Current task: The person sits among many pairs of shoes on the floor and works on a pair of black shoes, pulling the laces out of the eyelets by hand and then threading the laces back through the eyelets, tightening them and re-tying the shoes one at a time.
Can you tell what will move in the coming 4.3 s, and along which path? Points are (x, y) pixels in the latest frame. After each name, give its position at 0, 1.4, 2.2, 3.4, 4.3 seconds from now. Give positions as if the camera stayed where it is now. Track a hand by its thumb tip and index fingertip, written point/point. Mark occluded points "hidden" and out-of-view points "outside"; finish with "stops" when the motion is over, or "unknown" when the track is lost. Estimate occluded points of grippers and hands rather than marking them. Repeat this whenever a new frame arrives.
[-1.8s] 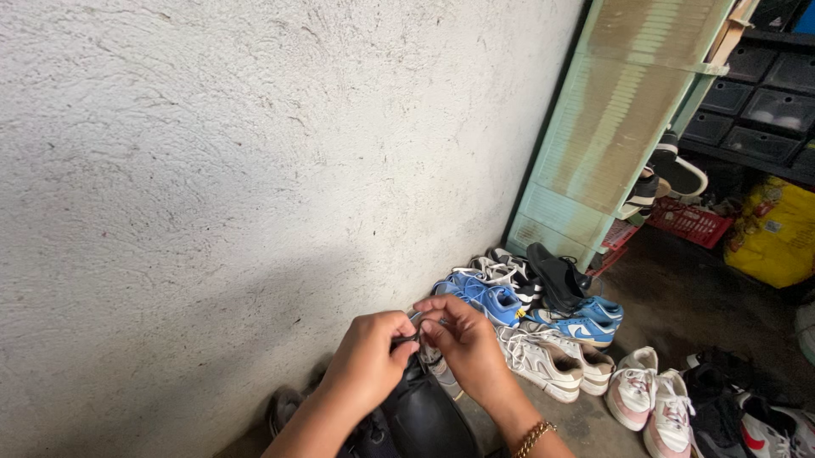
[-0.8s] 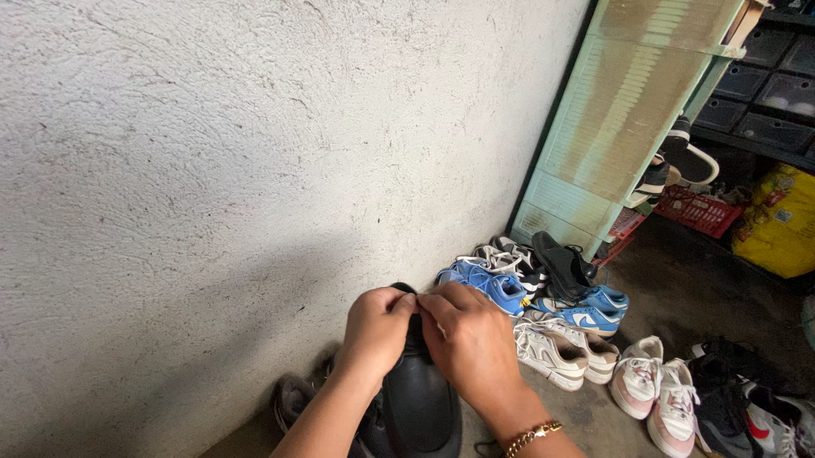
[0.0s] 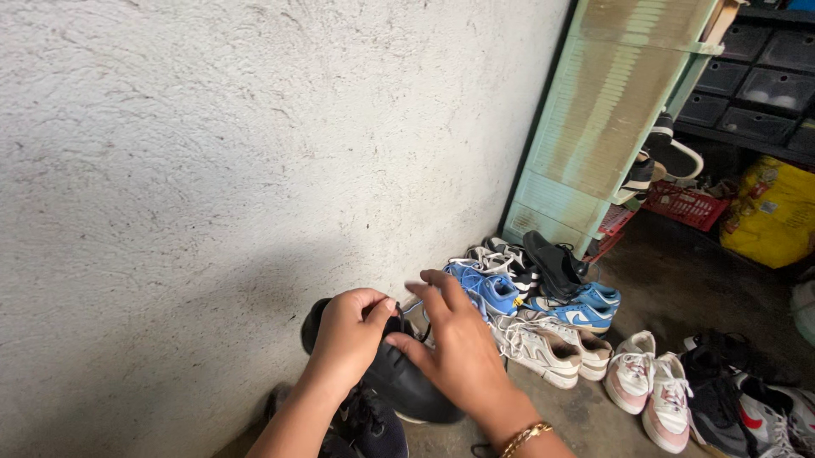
black leather shoe: (388, 366) (427, 376) (433, 403) (439, 390) (392, 355)
left hand: (393, 303)/(395, 312) (410, 318)/(421, 310) (422, 358)/(422, 347) (438, 332)/(426, 331) (348, 277)/(334, 282)
right hand: (398, 342)/(417, 294) (445, 296)/(438, 311) (411, 387)/(406, 314) (460, 288)/(451, 296) (428, 349)/(415, 368)

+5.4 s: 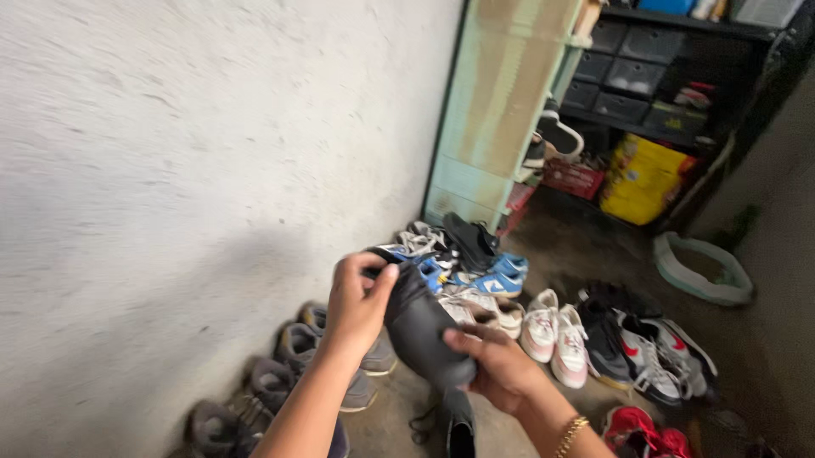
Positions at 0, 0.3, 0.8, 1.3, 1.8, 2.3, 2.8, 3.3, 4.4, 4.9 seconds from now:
black leather shoe: (420, 324) (492, 333) (494, 361) stops
black leather shoe: (456, 426) (456, 426) (456, 426) (438, 336) (402, 296) (437, 272) (436, 299) (425, 302) (434, 312) (437, 306)
black shoelace: (422, 421) (422, 421) (422, 421) (422, 421) (422, 421) (480, 362) (464, 286) (476, 296) (478, 322) (467, 288)
left hand: (391, 270)/(375, 264) (381, 308)/(356, 283) (407, 315)/(391, 287) (414, 317)/(377, 287) (398, 301)/(368, 293) (421, 286)/(397, 278) (417, 296)/(420, 298) (426, 317)/(405, 303) (436, 332)/(408, 297) (444, 332)/(411, 294)
right hand: (452, 336)/(447, 331) (504, 360)/(499, 360) (462, 403)/(491, 393) (459, 371)/(466, 360) (459, 394)/(466, 374) (464, 452)/(464, 443) (461, 337)/(458, 333) (493, 310)/(484, 301) (497, 304)/(490, 290) (475, 322)/(475, 316)

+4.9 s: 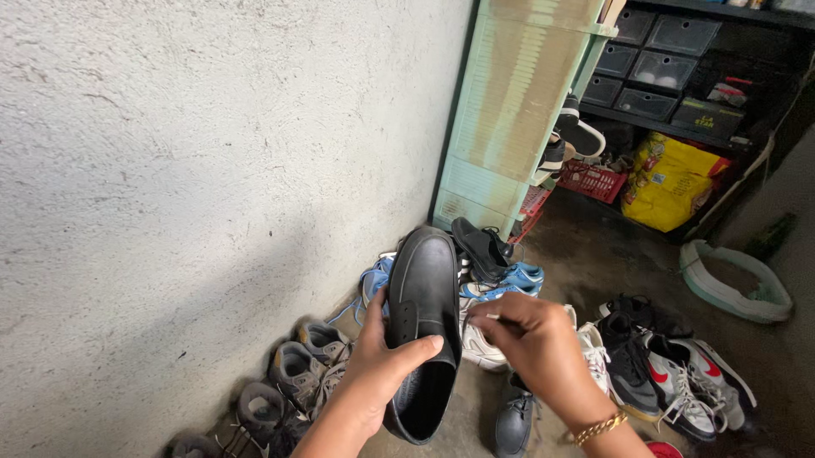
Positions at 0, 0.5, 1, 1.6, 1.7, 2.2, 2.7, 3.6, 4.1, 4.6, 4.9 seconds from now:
black leather shoe: (423, 331) (421, 332) (441, 318) (425, 316) (426, 316) (427, 311) (434, 315) (437, 321) (450, 312) (433, 290) (382, 273)
black shoelace: (474, 318) (470, 324) (470, 334) (467, 326) (464, 323) (463, 329) (470, 333) (484, 424) (499, 328) (472, 377) (460, 356)
left hand: (437, 340)/(396, 289) (427, 342)/(396, 290) (451, 371)/(397, 268) (451, 353)/(388, 266) (452, 352)/(386, 265) (439, 341)/(386, 257) (451, 353)/(394, 265) (454, 367)/(397, 268) (470, 356)/(406, 264) (462, 333)/(386, 255) (416, 313)/(335, 249)
right hand: (476, 324)/(476, 315) (471, 329)/(470, 324) (473, 353)/(475, 340) (472, 327)/(471, 291) (472, 333)/(463, 294) (467, 337)/(460, 303) (470, 329)/(475, 314) (573, 330)/(577, 341) (511, 310)/(513, 300) (452, 382)/(468, 373) (481, 397)/(481, 396)

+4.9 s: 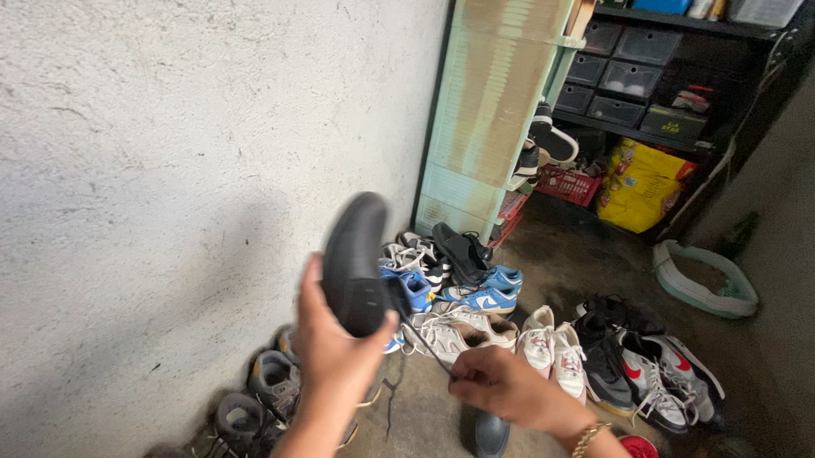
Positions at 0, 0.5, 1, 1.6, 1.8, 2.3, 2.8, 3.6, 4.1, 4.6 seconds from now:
black leather shoe: (359, 277) (352, 277) (398, 305) (394, 303) (394, 302) (392, 298) (409, 308) (410, 311) (407, 307) (402, 304)
black shoelace: (430, 352) (454, 301) (434, 350) (440, 323) (435, 317) (427, 328) (437, 369) (437, 316) (434, 322) (425, 337)
left hand: (392, 315)/(313, 256) (382, 319)/(303, 251) (419, 343)/(351, 260) (417, 341)/(347, 263) (418, 341)/(345, 263) (418, 339)/(344, 264) (432, 353)/(364, 267) (435, 353)/(366, 273) (436, 343)/(364, 270) (426, 359)/(354, 263)
right hand: (457, 395)/(457, 394) (548, 300)/(527, 275) (531, 277)/(511, 257) (448, 328)/(449, 312) (463, 307)/(457, 302) (440, 333)/(447, 334) (429, 335)/(433, 323) (444, 316)/(442, 311) (426, 324)/(420, 317) (418, 324)/(422, 305)

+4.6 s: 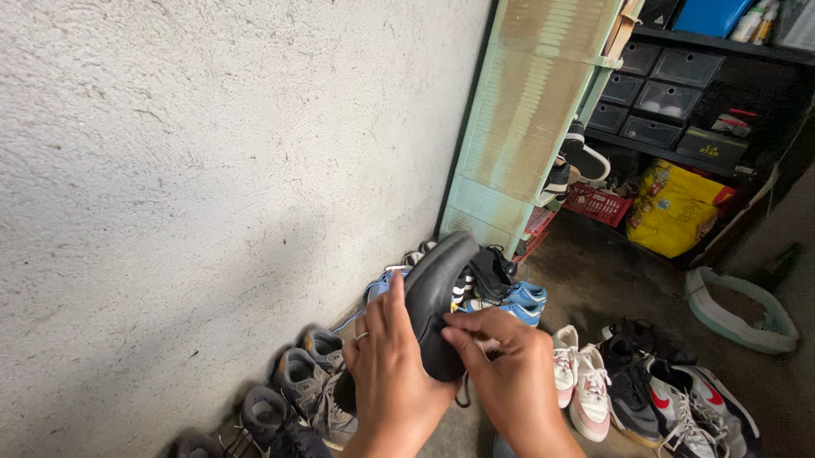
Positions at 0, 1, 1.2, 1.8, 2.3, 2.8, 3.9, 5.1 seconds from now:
black leather shoe: (434, 316) (387, 333) (412, 335) (306, 330) (290, 356) (218, 353) (429, 447) (412, 443)
black shoelace: (456, 350) (484, 350) (460, 369) (360, 379) (373, 389) (371, 328) (447, 404) (425, 387)
left hand: (455, 371)/(390, 272) (417, 328)/(365, 278) (440, 342)/(384, 280) (333, 301)/(281, 279) (296, 356)/(306, 340) (226, 325)/(226, 326) (433, 403)/(432, 376) (426, 349)/(429, 351)
right hand: (449, 336)/(454, 318) (575, 295)/(570, 297) (469, 376)/(469, 364) outside (398, 411)/(387, 410) (473, 335)/(487, 360) (462, 397)/(455, 395) (434, 337)/(433, 337)

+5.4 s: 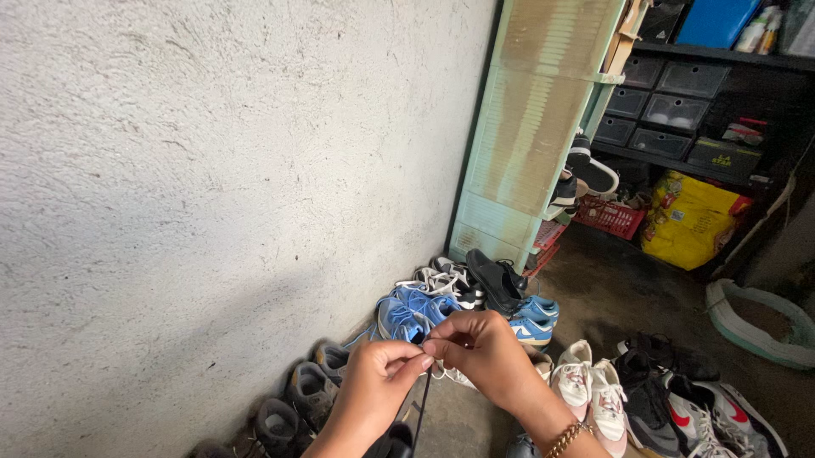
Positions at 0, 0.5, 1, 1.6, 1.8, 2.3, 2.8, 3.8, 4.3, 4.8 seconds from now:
black leather shoe: (392, 444) (404, 442) (415, 440) (413, 428) (402, 417) (386, 382) (377, 378) (364, 427) (369, 438) (452, 447)
black shoelace: (424, 394) (418, 407) (408, 381) (423, 387) (429, 397) (381, 378) (372, 381) (457, 389) (412, 379) (432, 377)
left hand: (429, 358)/(429, 360) (430, 357)/(438, 358) (379, 439)/(386, 387) outside/(377, 411) (389, 449)/(367, 407) (387, 414)/(368, 373) (365, 405)/(353, 348) outside/(330, 412) outside/(357, 407) outside/(422, 444)
right hand: (429, 347)/(430, 349) (425, 339)/(426, 344) (431, 310)/(429, 314) (462, 317)/(459, 318) (480, 306)/(473, 312) (401, 414)/(403, 396) (395, 413)/(396, 405) (509, 296)/(495, 299) (431, 346)/(439, 343) (440, 310)/(449, 322)

